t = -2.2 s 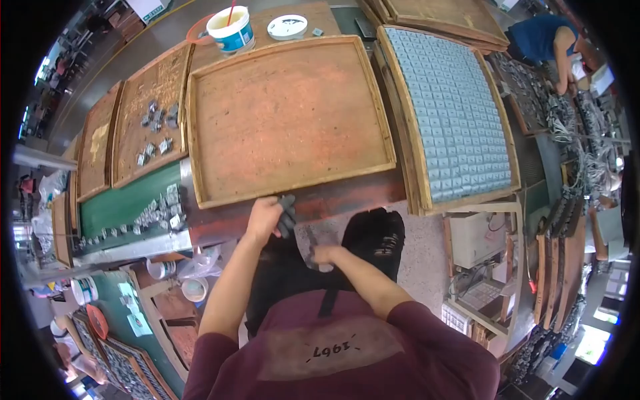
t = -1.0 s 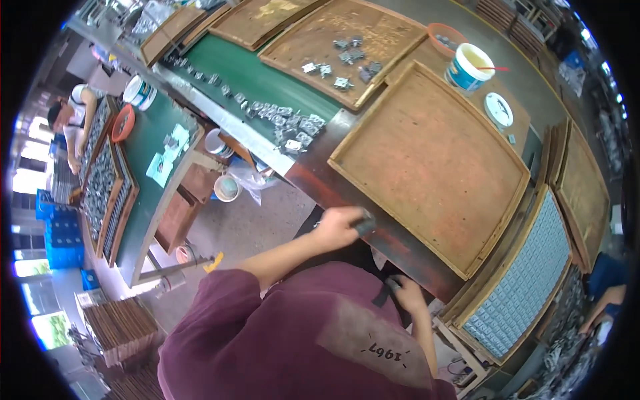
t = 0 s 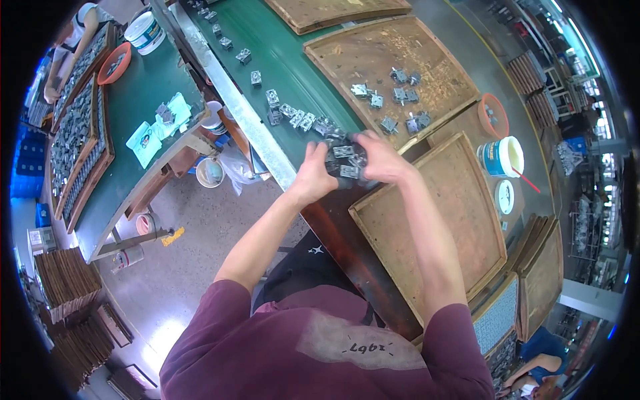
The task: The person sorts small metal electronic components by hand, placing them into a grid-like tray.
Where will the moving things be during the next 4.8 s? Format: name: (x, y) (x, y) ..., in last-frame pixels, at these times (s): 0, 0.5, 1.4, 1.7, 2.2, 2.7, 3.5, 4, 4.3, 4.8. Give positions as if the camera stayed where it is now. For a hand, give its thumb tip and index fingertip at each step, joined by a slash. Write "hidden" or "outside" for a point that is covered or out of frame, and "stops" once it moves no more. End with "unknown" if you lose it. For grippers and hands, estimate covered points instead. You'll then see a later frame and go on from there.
first bunch of small metal components: (346, 161) (468, 223) (470, 210) stops
second bunch of small metal components: (293, 114) (293, 114) (317, 142) (412, 190) (464, 233) (470, 236) (470, 236) hidden hidden hidden
metal switch housing: hidden hidden hidden hidden hidden hidden hidden hidden (451, 219) (439, 273)
blue-grey metal cover: hidden hidden hidden hidden hidden (505, 325) (504, 331) (453, 335) (443, 328) (445, 321)
left hand: (347, 181)/(334, 147) (450, 222)/(460, 206) (309, 122)/(312, 109) (406, 167)/(415, 153) (434, 247)/(449, 234) (426, 225)/(441, 218) (429, 259)/(440, 253) (439, 225)/(450, 221) (445, 232)/(450, 228) (437, 283)/(449, 270)
right hand: (362, 171)/(355, 139) (465, 232)/(478, 215) (324, 152)/(323, 135) (401, 196)/(413, 177) (496, 268)/(506, 265) (506, 321)/(506, 323) (509, 330)/(510, 324) (457, 333)/(459, 327) (447, 324)/(449, 319) (445, 320)/(450, 315)

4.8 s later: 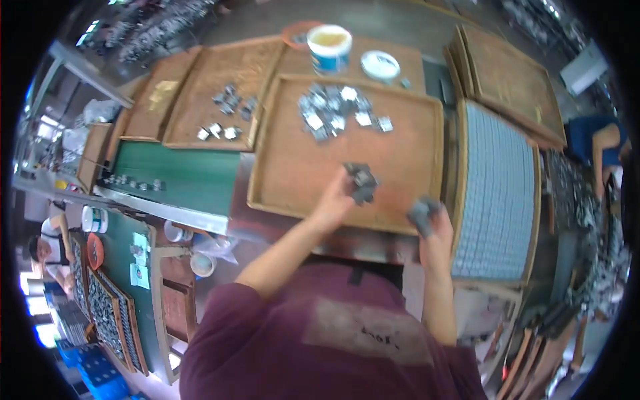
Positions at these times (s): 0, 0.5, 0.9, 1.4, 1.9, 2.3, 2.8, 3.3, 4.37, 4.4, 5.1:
metal switch housing: (362, 181) (359, 216) (364, 215) (369, 235) (268, 199) (275, 200) (350, 201) (425, 216) (431, 213) stops
metal switch housing: hidden hidden hidden hidden hidden hidden hidden hidden (371, 119) (378, 117) (392, 174)
blue-grey metal cover: (422, 213) (377, 222) (377, 223) hidden hidden hidden hidden hidden hidden hidden hidden
blue-grey metal cover: hidden hidden hidden hidden hidden hidden hidden hidden (534, 149) (539, 155) (454, 196)
left hand: (369, 191)/(370, 170) (353, 226)/(363, 204) (363, 236)/(369, 196) (370, 254)/(380, 214) (277, 205)/(268, 183) (283, 208)/(275, 190) (348, 215)/(348, 187) (403, 225)/(413, 211) (370, 133)/(372, 122) (371, 135)/(375, 122) (384, 177)/(387, 159)
right hand: (419, 213)/(422, 203) (379, 229)/(387, 213) (382, 227)/(383, 213) (360, 249)/(371, 238) (398, 238)/(409, 222) (414, 241)/(406, 229) (426, 232)/(426, 221) (528, 190)/(531, 189) (536, 148)/(541, 149) (536, 150)/(540, 149) (454, 193)/(453, 191)

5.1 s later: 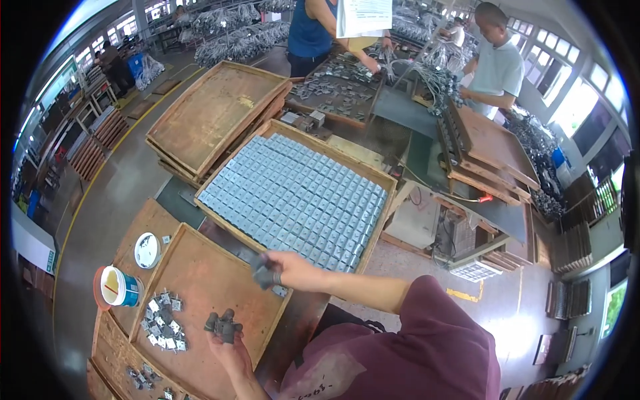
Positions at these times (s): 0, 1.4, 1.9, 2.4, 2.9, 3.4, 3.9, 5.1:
metal switch housing: (223, 326) (246, 333) (262, 336) (268, 301) (270, 296) stops
metal switch housing: hidden hidden hidden hidden hidden (185, 340) (204, 343) (248, 330)
blue-grey metal cover: (263, 270) (264, 317) hidden hidden hidden hidden hidden hidden
blue-grey metal cover: hidden hidden hidden hidden hidden (280, 136) (274, 260) (256, 323)
left hand: (227, 325)/(214, 311) (270, 335)/(245, 314) (289, 337)/(257, 317) (280, 309)/(268, 294) (287, 308)/(266, 292) (193, 345)/(183, 345) (208, 347)/(196, 349) (255, 339)/(238, 322)
right hand: (259, 271)/(258, 269) (274, 315)/(263, 311) (278, 344)/(283, 325) (292, 192)/(292, 194) (285, 129)/(288, 122) (276, 132)/(274, 126) (270, 262)/(264, 254) (268, 322)/(253, 316)

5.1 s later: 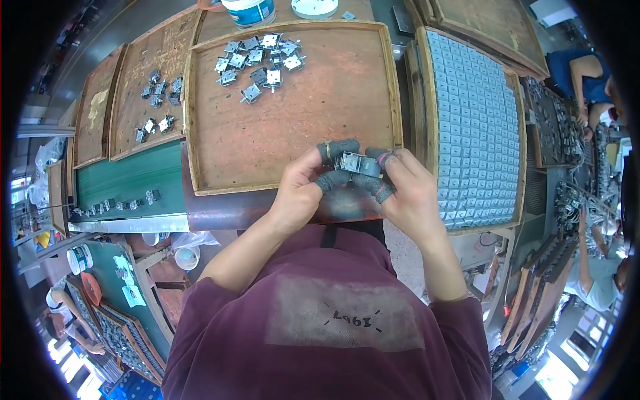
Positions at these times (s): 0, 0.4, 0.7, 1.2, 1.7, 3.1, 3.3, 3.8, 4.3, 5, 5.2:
metal switch housing: (350, 162) (359, 165) (364, 162) (378, 183) (368, 179) (338, 201) (338, 208) (312, 223) (307, 217) (322, 203) (328, 201)
blue-grey metal cover: (369, 167) (373, 169) (375, 173) (380, 179) (384, 186) (363, 183) (367, 188) (340, 200) (332, 215) (337, 203) hidden
left hand: (345, 177)/(352, 146) (339, 185)/(362, 148) (353, 181)/(363, 133) (383, 203)/(391, 154) (363, 192)/(371, 161) (342, 179)/(349, 181) (349, 186)/(352, 185) (318, 204)/(325, 199) (298, 225)/(307, 199) (319, 223)/(326, 188) (328, 214)/(327, 176)
right hand: (378, 179)/(379, 159) (382, 179)/(382, 162) (376, 174)/(379, 155) (367, 205)/(376, 182) (376, 197)/(387, 176) (366, 193)/(368, 169) (361, 197)/(363, 174) (336, 209)/(337, 187) (335, 227)/(337, 206) (344, 212)/(342, 197) (342, 211)/(344, 194)

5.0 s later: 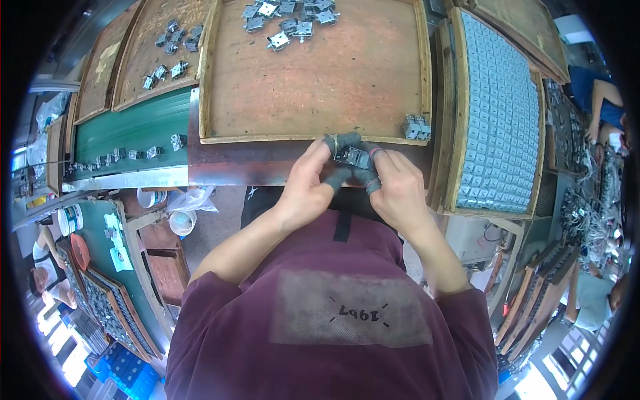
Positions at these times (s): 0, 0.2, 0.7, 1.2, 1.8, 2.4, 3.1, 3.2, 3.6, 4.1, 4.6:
metal switch housing: (350, 155) (357, 153) (387, 156) (403, 125) stops
left hand: (343, 179)/(355, 140) (352, 172)/(358, 127) (382, 174)/(396, 136) (394, 137)/(400, 118) (198, 179)/(187, 188) (201, 175)/(191, 189) (198, 172)/(188, 186) (197, 173)/(187, 186) (199, 177)/(190, 196) (202, 176)/(193, 194) (194, 166)/(187, 181)
right hand: (371, 170)/(371, 152) (368, 169)/(373, 150) (377, 173)/(383, 165) (372, 190)/(377, 184) (321, 181)/(325, 176) (318, 178)/(331, 173) stops

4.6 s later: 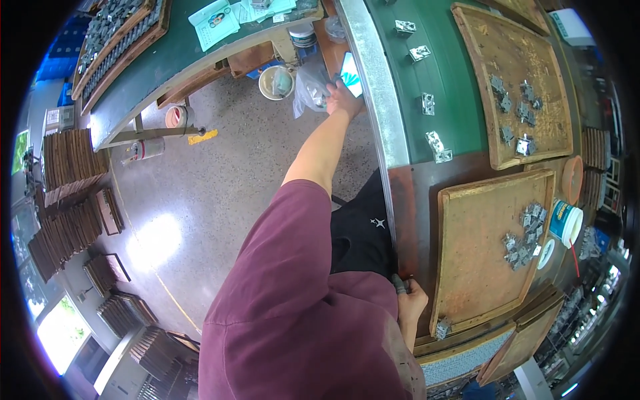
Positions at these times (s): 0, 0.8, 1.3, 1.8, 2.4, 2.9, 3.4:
small handful of metal components: (438, 147) (443, 117) (483, 172) (514, 209) (522, 215) stops
metal switch housing: hidden hidden hidden hidden (511, 182) (473, 288) (464, 333)
blue-grey metal cover: hidden hidden hidden hidden (468, 353) (467, 367) (455, 347)
left hand: (361, 98)/(338, 87) (446, 141)/(451, 123) (477, 174)/(476, 159) (494, 199)/(503, 197) (524, 180)/(518, 183) (478, 289)/(483, 276) (459, 336)/(472, 328)
right hand: (397, 277)/(403, 286) (399, 281)/(401, 282) (414, 305)/(410, 305) (450, 371)/(448, 366) (469, 354)/(467, 357) (469, 367)/(473, 364) (457, 348)/(462, 343)

